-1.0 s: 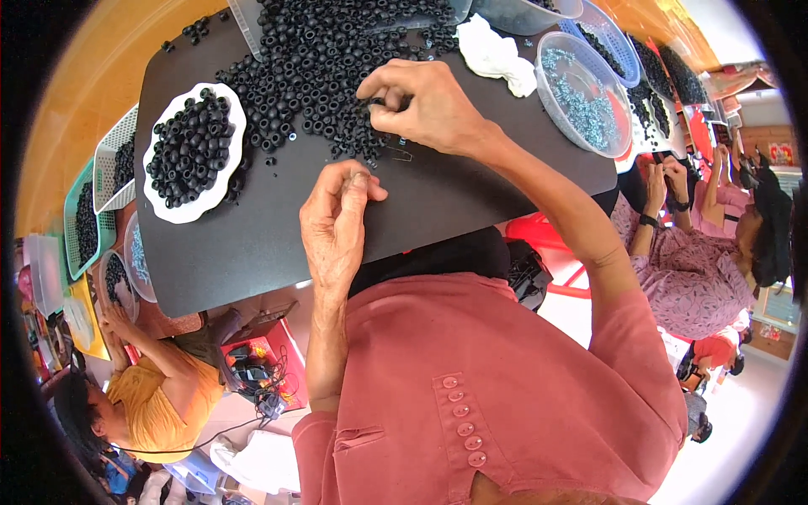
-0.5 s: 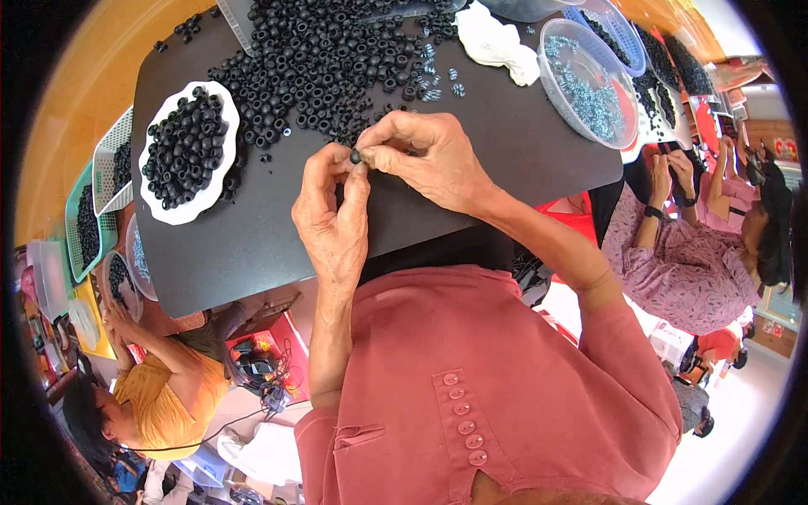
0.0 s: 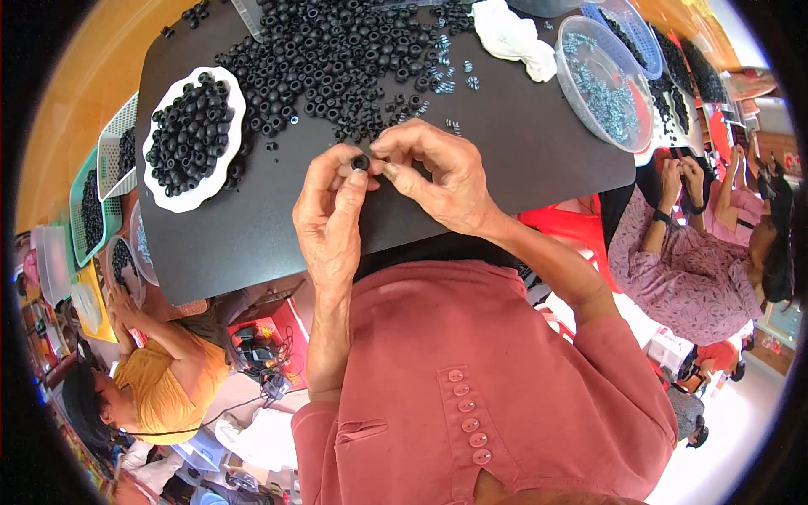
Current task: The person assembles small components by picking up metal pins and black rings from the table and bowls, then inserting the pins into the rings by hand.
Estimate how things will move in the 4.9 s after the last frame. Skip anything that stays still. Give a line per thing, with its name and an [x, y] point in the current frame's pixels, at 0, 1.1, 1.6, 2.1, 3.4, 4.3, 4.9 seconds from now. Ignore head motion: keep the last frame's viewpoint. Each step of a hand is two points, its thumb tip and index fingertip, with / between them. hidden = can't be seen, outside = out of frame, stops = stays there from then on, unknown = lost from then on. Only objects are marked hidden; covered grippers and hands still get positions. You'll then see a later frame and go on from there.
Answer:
black plastic ring: [360, 163] [352, 182] [375, 184] [379, 170] [369, 165] [379, 167] [375, 159]
left hand: [359, 172]/[355, 150] [354, 191]/[353, 173] [379, 192]/[379, 177] [380, 179]/[382, 165] [363, 171]/[369, 153] [375, 177]/[382, 155] [369, 166]/[374, 147]
right hand: [387, 170]/[379, 153] [382, 159]/[378, 151] [385, 183]/[382, 171] [394, 176]/[390, 165] [390, 164]/[381, 160] [399, 163]/[385, 159] [389, 171]/[374, 151]

